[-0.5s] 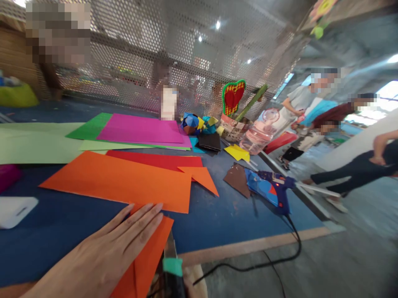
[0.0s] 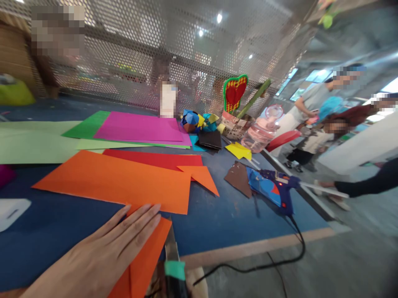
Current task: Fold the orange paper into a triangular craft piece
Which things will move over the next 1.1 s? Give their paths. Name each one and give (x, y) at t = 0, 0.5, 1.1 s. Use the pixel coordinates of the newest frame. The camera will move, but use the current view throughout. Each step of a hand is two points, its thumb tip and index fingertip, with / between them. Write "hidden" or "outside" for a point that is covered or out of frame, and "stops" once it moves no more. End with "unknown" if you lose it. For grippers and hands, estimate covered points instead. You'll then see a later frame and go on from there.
folded orange paper: (145, 251) (146, 247) (151, 223)
black and green utility knife: hidden (254, 232) (241, 199)

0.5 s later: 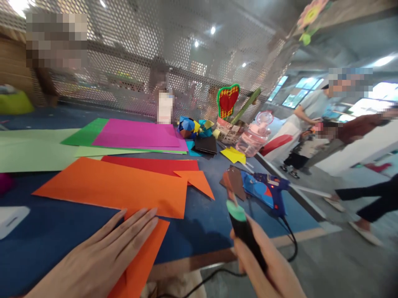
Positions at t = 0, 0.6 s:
folded orange paper: (143, 252) (148, 227)
black and green utility knife: (245, 232) (233, 201)
left hand: (116, 251)/(151, 231) (116, 232)/(151, 202)
right hand: (234, 234)/(232, 209) (195, 156)/(203, 144)

